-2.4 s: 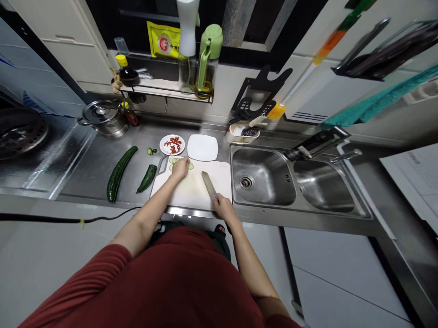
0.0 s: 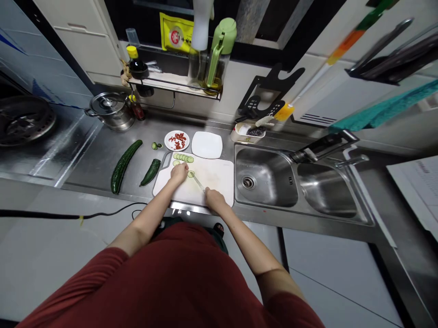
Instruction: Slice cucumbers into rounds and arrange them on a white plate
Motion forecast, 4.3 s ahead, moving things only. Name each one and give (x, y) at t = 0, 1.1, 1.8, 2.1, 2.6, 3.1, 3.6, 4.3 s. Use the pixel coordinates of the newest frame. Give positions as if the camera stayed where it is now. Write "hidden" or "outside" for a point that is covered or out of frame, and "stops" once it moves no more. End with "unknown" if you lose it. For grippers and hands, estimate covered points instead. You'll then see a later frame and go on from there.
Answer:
kitchen knife: (200, 184) (202, 188) (199, 183) (200, 184) (199, 183) (202, 187) (203, 189) (209, 184)

